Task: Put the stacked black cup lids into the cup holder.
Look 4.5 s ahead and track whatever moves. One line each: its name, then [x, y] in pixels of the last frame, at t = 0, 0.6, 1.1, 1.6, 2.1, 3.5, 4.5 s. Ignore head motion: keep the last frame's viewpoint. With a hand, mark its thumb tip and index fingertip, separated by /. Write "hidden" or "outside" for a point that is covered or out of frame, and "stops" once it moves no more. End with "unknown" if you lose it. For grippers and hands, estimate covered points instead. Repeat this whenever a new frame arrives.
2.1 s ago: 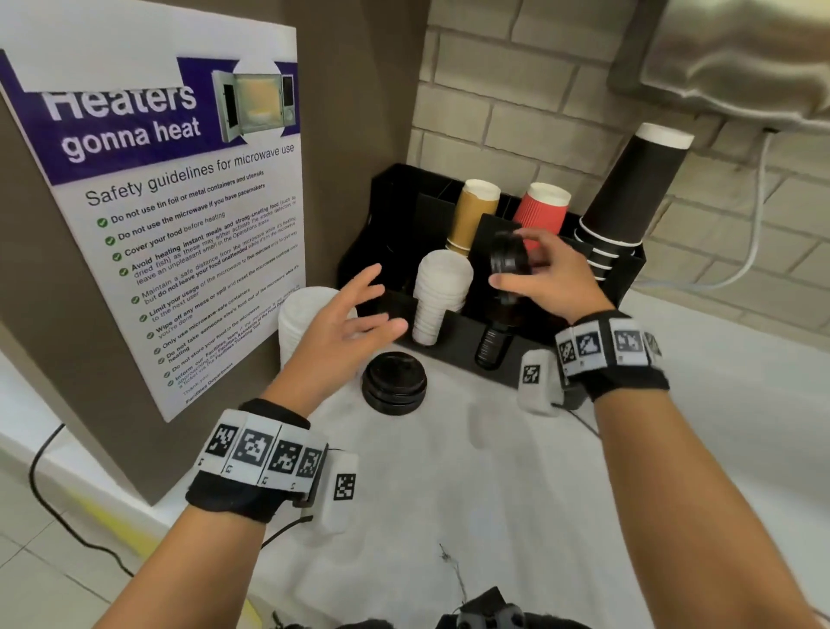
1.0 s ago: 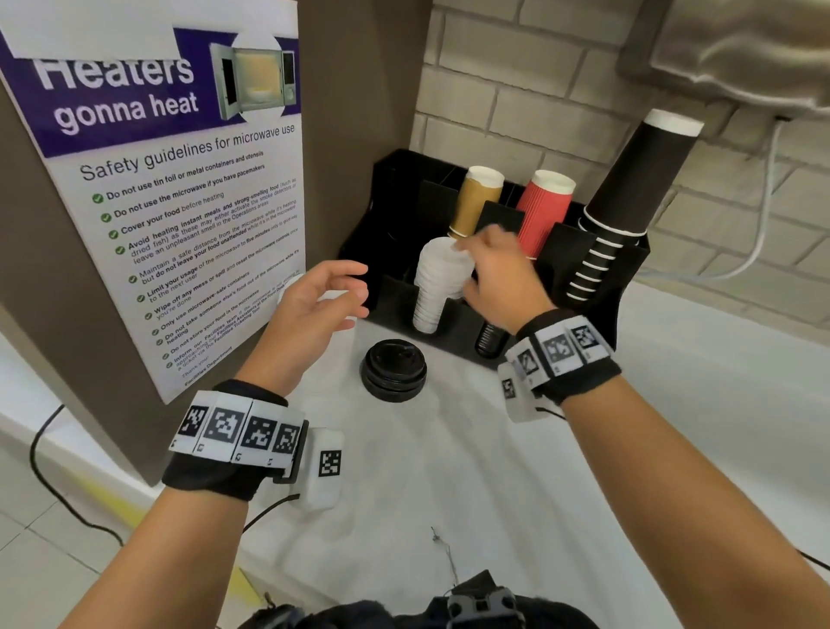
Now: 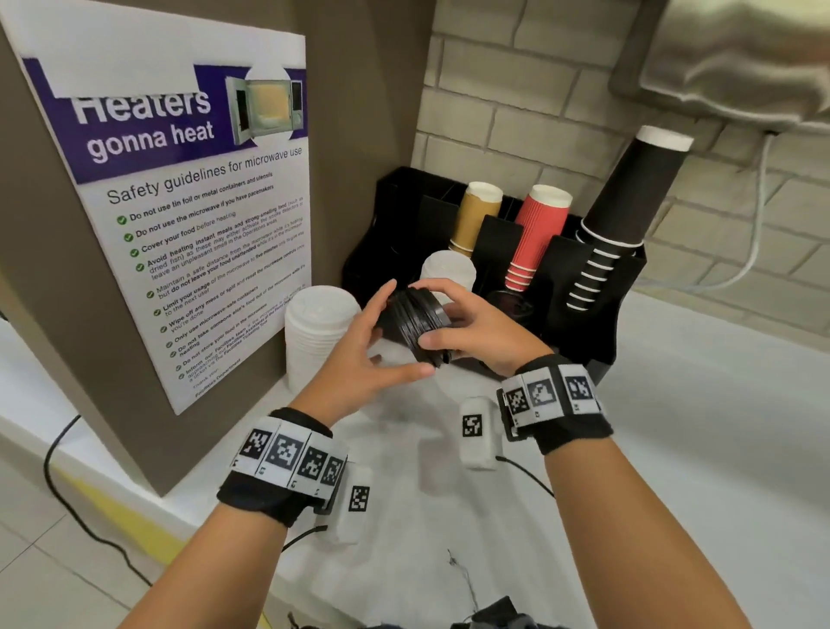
stack of black cup lids: [419, 324] [433, 332] [433, 324] [488, 256] [512, 288] [514, 297] [514, 297]
stack of white cup lids: [318, 335] [318, 335] [318, 335] [318, 335] [318, 335] [335, 337] [479, 367]
left hand: [432, 366]/[397, 280] [445, 362]/[428, 290] [442, 344]/[432, 288] [408, 290]/[415, 265] [385, 302]/[399, 292] [334, 335]/[349, 298] [453, 348]/[479, 318]
right hand: [415, 340]/[408, 289] [444, 345]/[440, 287] [422, 372]/[430, 280] [462, 290]/[487, 231] [506, 315]/[508, 262] [332, 374]/[342, 301] [476, 372]/[494, 297]

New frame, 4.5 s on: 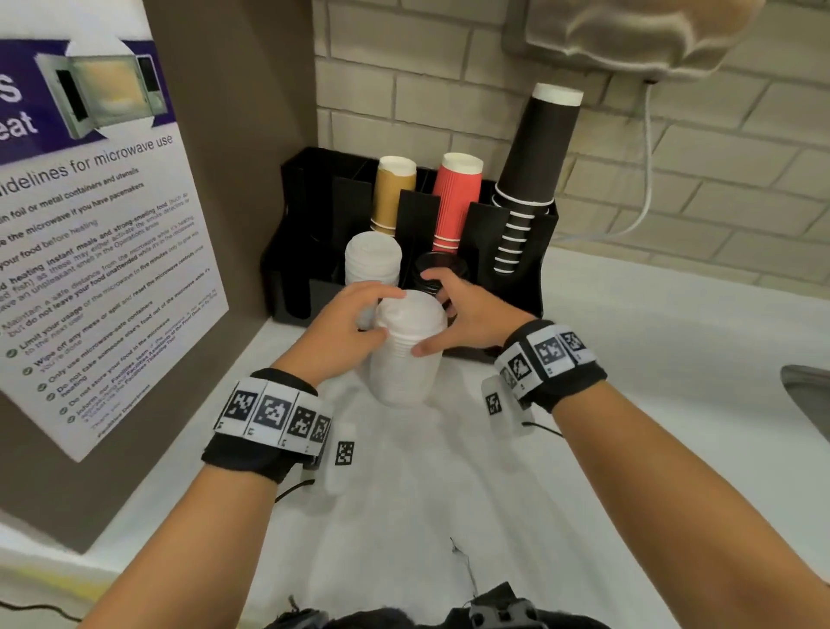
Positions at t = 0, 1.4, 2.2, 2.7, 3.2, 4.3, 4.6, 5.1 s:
small bunch of white cup lids: hidden [405, 269] [488, 299] [491, 344] hidden hidden hidden hidden
small bunch of white cup lids: hidden hidden hidden hidden [407, 316] [392, 284] [394, 274] [408, 271]
left hand: [384, 332]/[406, 297] [436, 310]/[385, 223] [374, 319]/[365, 277] [368, 320]/[359, 283] [362, 311]/[360, 289] [413, 321]/[367, 253] [412, 305]/[372, 239] [428, 310]/[390, 231]
right hand: [412, 351]/[421, 273] [401, 299]/[385, 230] [494, 332]/[498, 277] [493, 355]/[489, 318] [400, 311]/[396, 281] [363, 273]/[373, 257] [390, 294]/[374, 236] [403, 298]/[390, 236]

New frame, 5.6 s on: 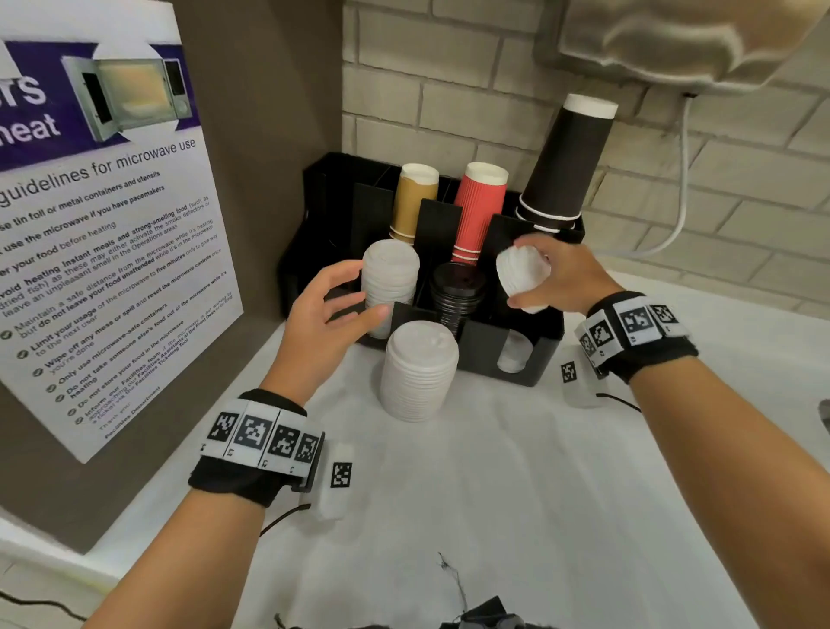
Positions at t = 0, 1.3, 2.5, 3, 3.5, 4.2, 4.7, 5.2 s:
small bunch of white cup lids: [523, 275] hidden [521, 346] [521, 346] [521, 346] hidden hidden hidden
small bunch of white cup lids: hidden hidden [428, 311] [433, 322] [484, 283] [510, 316] [505, 334] [516, 330]
left hand: [384, 307]/[364, 260] [366, 308]/[362, 282] [438, 348]/[404, 264] [445, 361]/[415, 274] [421, 335]/[402, 273] [362, 320]/[367, 302] [358, 327]/[363, 308] [357, 328]/[361, 310]
right hand: [509, 303]/[516, 244] [475, 308]/[463, 297] [410, 298]/[409, 267] [427, 331]/[426, 281] [463, 294]/[486, 244] [512, 347]/[517, 295] [513, 374]/[508, 317] [387, 391]/[390, 333]

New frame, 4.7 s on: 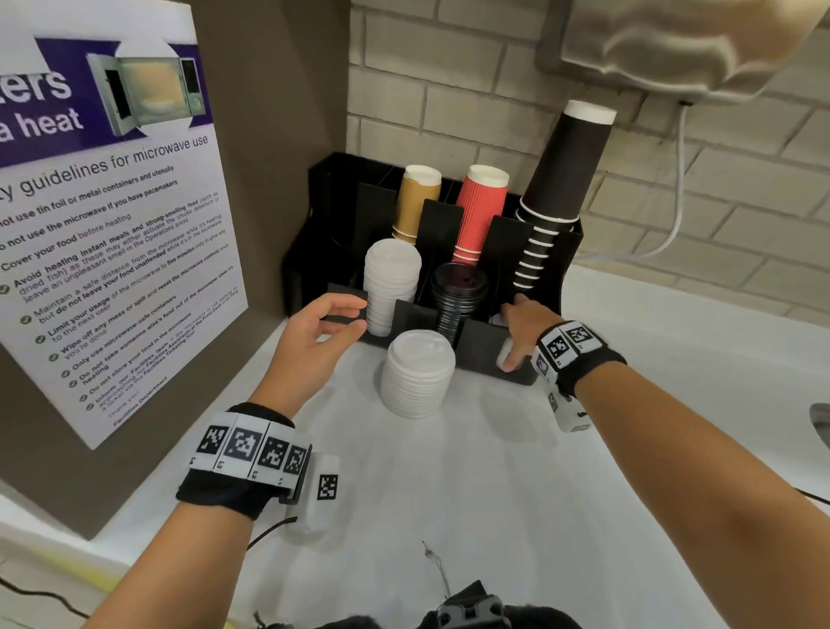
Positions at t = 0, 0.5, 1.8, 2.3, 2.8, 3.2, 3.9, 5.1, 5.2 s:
small bunch of white cup lids: hidden [408, 360] [398, 311] [390, 303] [473, 268] [516, 298] [504, 323] [523, 323] [523, 323]
left hand: [362, 322]/[367, 303] [360, 323]/[365, 306] [421, 348]/[385, 271] [416, 344]/[380, 261] [384, 314]/[357, 255] [362, 314]/[362, 288] [359, 319]/[363, 296] [421, 383]/[385, 291] [427, 373]/[390, 282]
right hand: [511, 372]/[507, 317] [388, 386]/[391, 330] [398, 325]/[384, 274] [387, 331]/[377, 267] [454, 280]/[467, 230] [512, 330]/[516, 273] [507, 359]/[501, 310] [388, 354]/[383, 302] [389, 344]/[389, 291]

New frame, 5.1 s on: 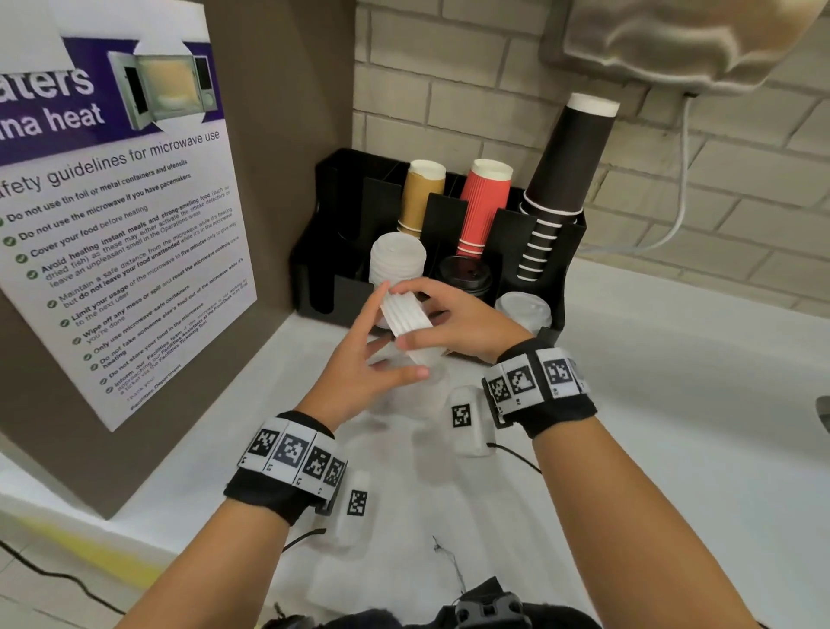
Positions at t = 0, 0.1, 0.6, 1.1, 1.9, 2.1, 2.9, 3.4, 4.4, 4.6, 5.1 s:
small bunch of white cup lids: [410, 324] [413, 318] [432, 329] [483, 282] [511, 302] [511, 304] [523, 303] stops
small bunch of white cup lids: hidden hidden hidden hidden hidden hidden [401, 380] [404, 326] [423, 330] [439, 314] [530, 278]
left hand: [426, 370]/[390, 281] [431, 360]/[395, 272] [443, 362]/[418, 273] [416, 335]/[393, 267] [373, 326]/[377, 307] [370, 325]/[374, 307] [370, 331]/[376, 315] [419, 365]/[386, 283] [443, 375]/[413, 276] [434, 362]/[412, 269] [373, 332]/[377, 309]
right hand: [393, 342]/[389, 292] [394, 332]/[394, 281] [419, 341]/[419, 284] [464, 295]/[485, 244] [516, 321]/[513, 278] [514, 334]/[514, 288] [404, 420]/[384, 360] [393, 346]/[384, 294] [412, 352]/[413, 291] [427, 336]/[428, 279] [521, 298]/[529, 253]

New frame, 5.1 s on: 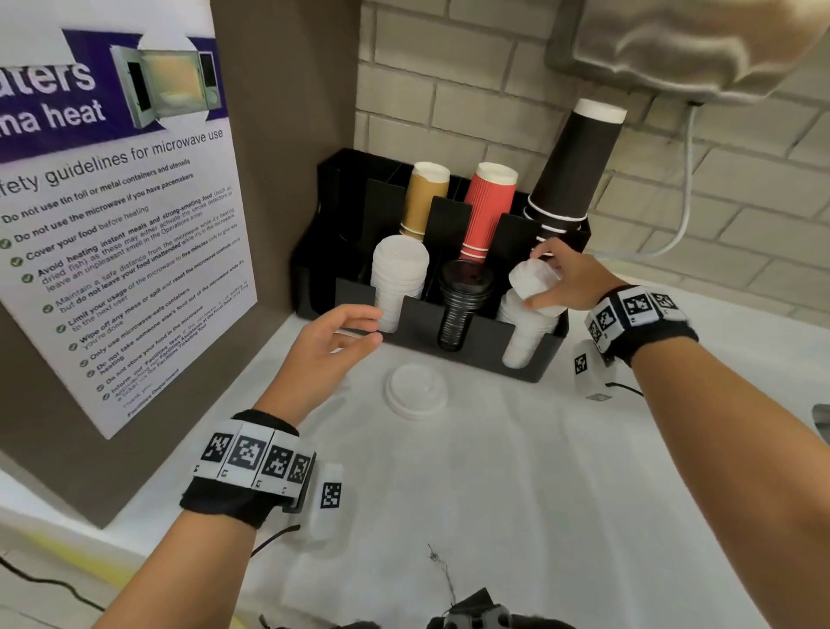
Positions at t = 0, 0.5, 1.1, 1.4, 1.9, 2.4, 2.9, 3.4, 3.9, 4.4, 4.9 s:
stack of white cup lids: [415, 390] [415, 390] [415, 390] [415, 390] [415, 390] [405, 400] [438, 340] [508, 335] [557, 261] [541, 283] [535, 294]
small bunch of white cup lids: [536, 284] [527, 293] [520, 298] [523, 298] [520, 301] [535, 300] [535, 300] [535, 300] [535, 300] hidden hidden
left hand: [377, 338]/[382, 314] [373, 338]/[381, 319] [376, 337]/[383, 319] [379, 337]/[387, 320] [383, 336]/[391, 319] [375, 347]/[383, 330] [433, 375]/[406, 286] [456, 363]/[429, 275] [395, 331]/[395, 300] [376, 331]/[380, 309] [382, 331]/[386, 308]
right hand: [525, 303]/[533, 258] [522, 313]/[508, 282] [516, 326]/[510, 278] [513, 311]/[522, 278] [522, 315]/[522, 298] [408, 438]/[384, 377] [407, 350]/[399, 293] [434, 342]/[429, 283] [529, 270]/[534, 231] [520, 300]/[522, 264] [512, 306]/[509, 282]

